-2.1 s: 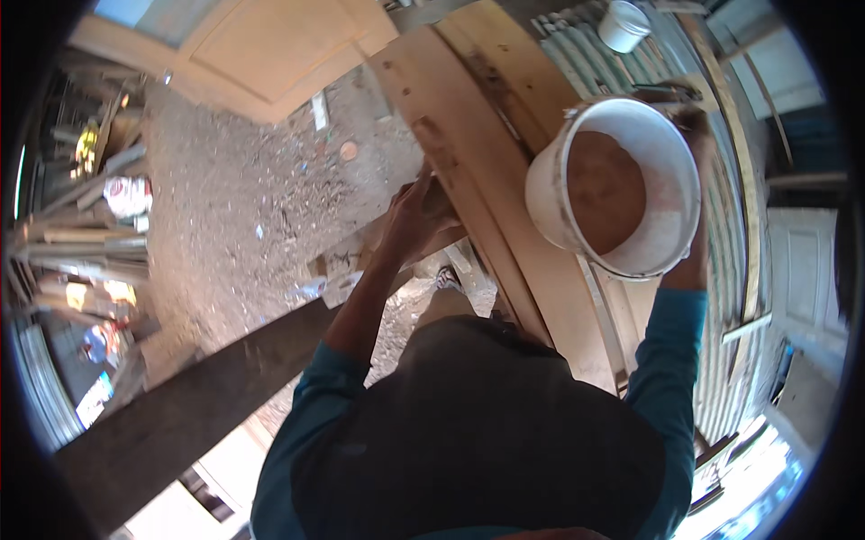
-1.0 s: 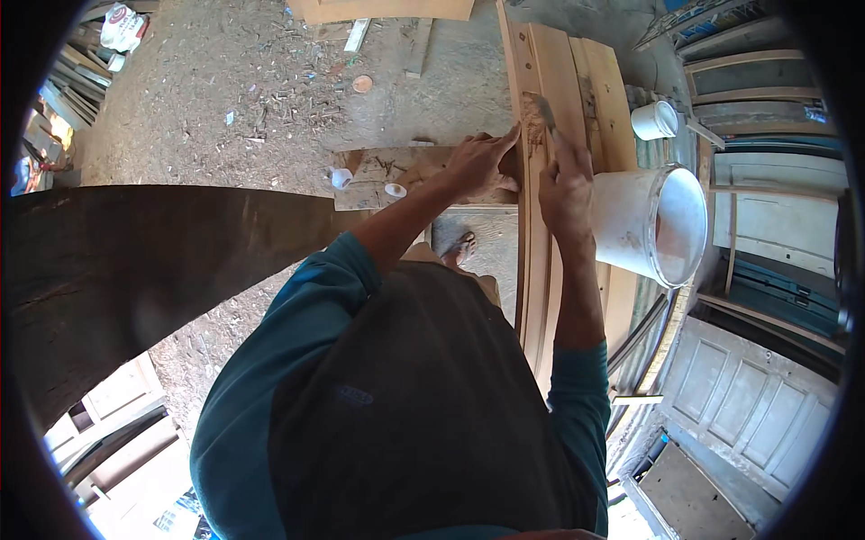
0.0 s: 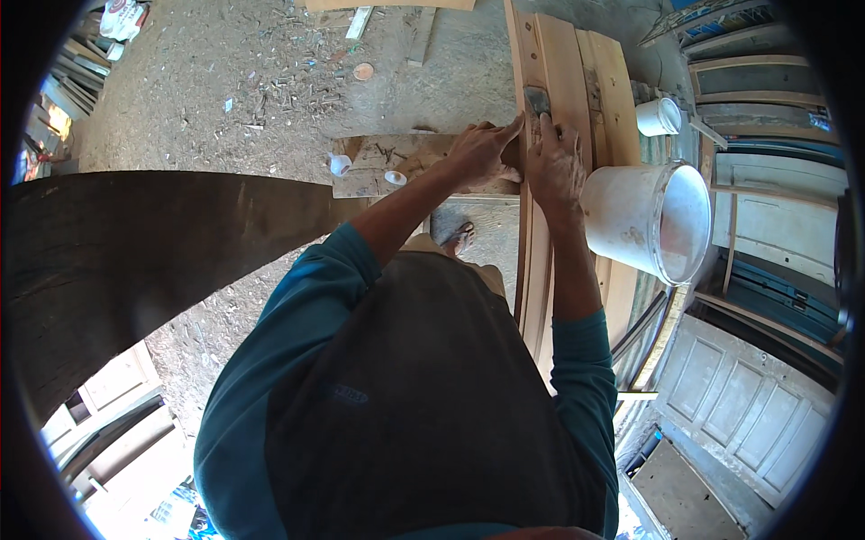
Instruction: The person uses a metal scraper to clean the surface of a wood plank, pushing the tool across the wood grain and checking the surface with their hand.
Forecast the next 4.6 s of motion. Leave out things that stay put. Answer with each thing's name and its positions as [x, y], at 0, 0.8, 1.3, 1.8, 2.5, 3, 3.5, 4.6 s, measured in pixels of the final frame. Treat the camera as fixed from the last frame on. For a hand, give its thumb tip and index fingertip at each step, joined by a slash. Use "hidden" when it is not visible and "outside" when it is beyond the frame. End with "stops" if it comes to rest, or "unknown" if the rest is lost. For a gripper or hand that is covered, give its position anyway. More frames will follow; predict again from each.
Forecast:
metal scraper with wooden handle: [541, 113] [541, 106] [542, 104] [540, 97] [539, 103] [536, 139] [539, 143] [537, 162]
right hand: [535, 146]/[545, 119] [535, 130]/[543, 106] [535, 131]/[544, 107] [531, 124]/[544, 105] [530, 126]/[542, 108] [534, 168]/[542, 142] [534, 174]/[541, 151] [531, 187]/[538, 167]

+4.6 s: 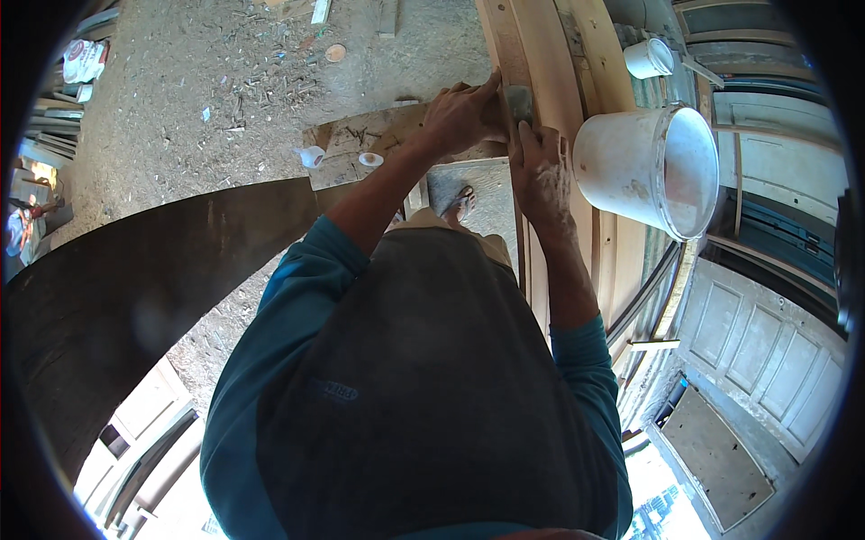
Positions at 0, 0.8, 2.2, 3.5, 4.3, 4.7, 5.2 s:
metal scraper with wooden handle: [522, 117] [546, 170] [490, 258] [513, 268] stops
left hand: [502, 141]/[497, 71] [502, 140]/[497, 70] [498, 136]/[488, 61] [517, 125]/[483, 63] stops
right hand: [519, 146]/[524, 123] [542, 197]/[543, 178] [486, 242]/[500, 229] [528, 247]/[508, 226] [527, 246]/[506, 227] stops

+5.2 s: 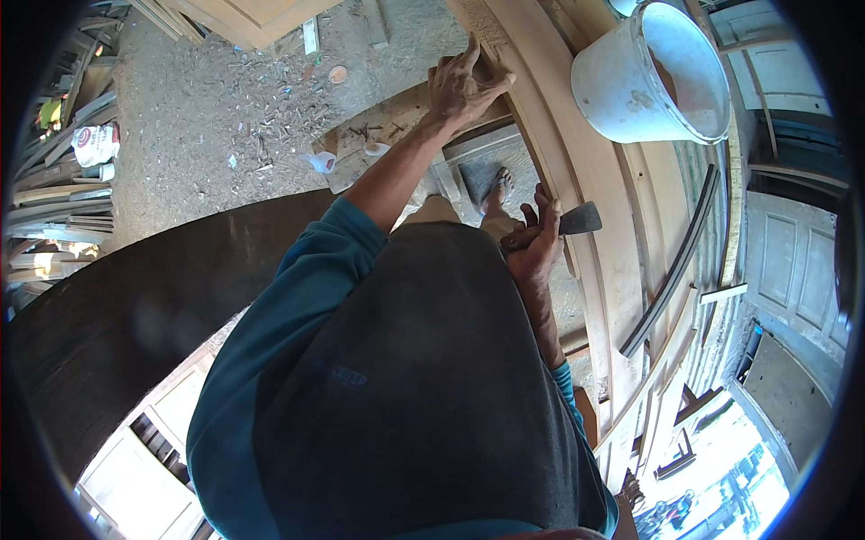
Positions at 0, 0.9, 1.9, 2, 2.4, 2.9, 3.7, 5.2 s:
metal scraper with wooden handle: [556, 227] [556, 222] [555, 165] [562, 128] [522, 34] [500, 27] [519, 35] [532, 54]
left hand: [514, 84]/[467, 36] [514, 85]/[470, 36] [517, 93]/[474, 42] [512, 92]/[474, 40] [495, 93]/[476, 36] stops
right hand: [558, 203]/[535, 194] [546, 201]/[535, 192] [550, 202]/[548, 156] [563, 168]/[562, 121] [539, 52]/[530, 28] [522, 36]/[511, 21] [544, 43]/[528, 31] [543, 83]/[533, 57]

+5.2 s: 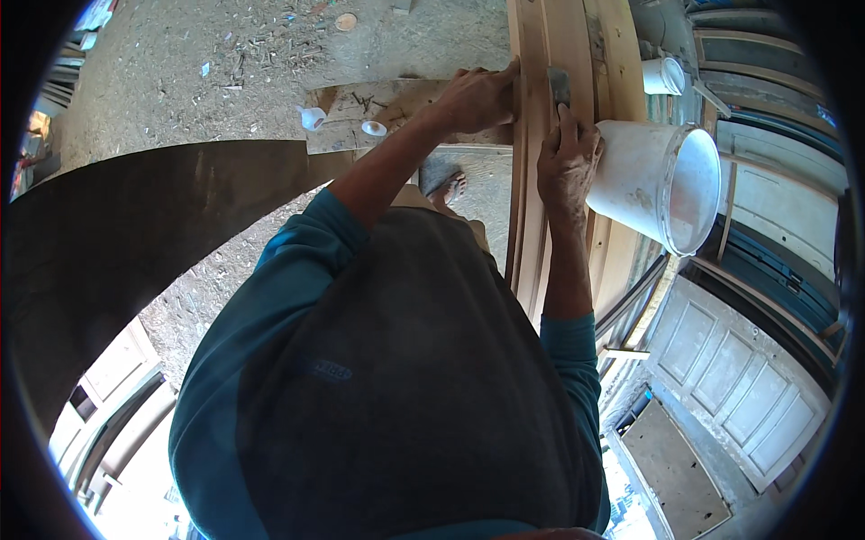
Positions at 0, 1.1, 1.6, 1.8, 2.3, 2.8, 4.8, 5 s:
metal scraper with wooden handle: [561, 103] [492, 281] [492, 283] [491, 286] [490, 286] [496, 282] [501, 286] [506, 285]
left hand: [509, 119]/[517, 60] [526, 79]/[514, 66] [512, 47]/[500, 60] [510, 43]/[505, 52] [512, 45]/[507, 47] [520, 45]/[509, 47] [514, 48]/[506, 48] [522, 45]/[512, 51]
right hand: [556, 132]/[561, 106] [480, 273]/[477, 272] [482, 271]/[481, 269] [480, 274]/[479, 272] [479, 275]/[479, 272] [482, 278]/[486, 270] [483, 284]/[485, 276] [488, 285]/[491, 279]

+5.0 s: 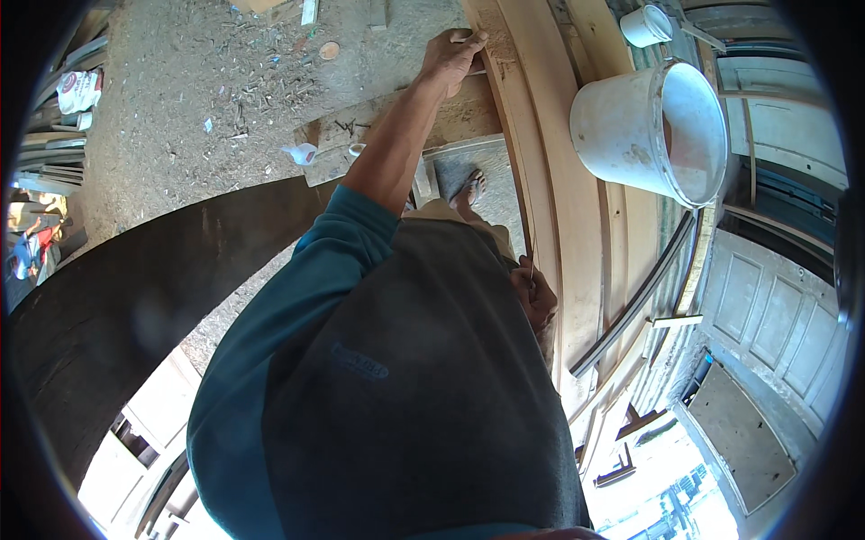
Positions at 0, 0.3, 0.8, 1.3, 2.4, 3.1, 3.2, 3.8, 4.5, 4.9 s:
metal scraper with wooden handle: [531, 274] [536, 266] [535, 271] [535, 277] [532, 97] [509, 54] [510, 47] [506, 55] [509, 73] [506, 74]
left hand: [486, 31]/[480, 39] [482, 35]/[476, 44] [487, 75]/[483, 48] [490, 96]/[475, 49] [490, 96]/[479, 46] [492, 96]/[481, 47] [493, 96]/[482, 46] [489, 94]/[485, 47] [496, 91]/[484, 48] [499, 92]/[485, 49]
right hand: [513, 277]/[515, 270] [517, 276]/[517, 267] [516, 280]/[515, 270] [517, 278]/[518, 270] [541, 125]/[544, 96] [522, 82]/[520, 58] [518, 73]/[517, 49] [501, 80]/[504, 61] [513, 105]/[514, 83] [514, 104]/[511, 83]

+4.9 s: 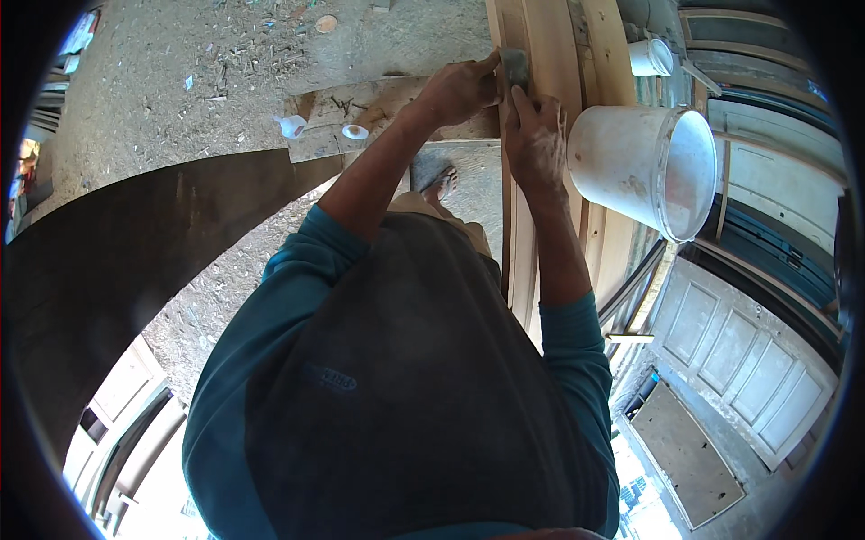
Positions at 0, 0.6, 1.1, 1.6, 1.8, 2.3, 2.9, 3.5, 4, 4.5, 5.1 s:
metal scraper with wooden handle: [516, 82] [528, 117] [527, 106] [523, 88] [526, 118] [524, 96] [527, 137] [526, 118] [526, 117] [525, 121] [504, 101]
right hand: [517, 113]/[519, 92] [520, 143]/[523, 121] [522, 139]/[524, 115] [523, 125]/[524, 104] [520, 141]/[523, 120] [521, 130]/[524, 109] [522, 166]/[526, 144] [528, 154]/[529, 133] [529, 149]/[529, 128] [519, 150]/[528, 126] [484, 105]/[512, 91]

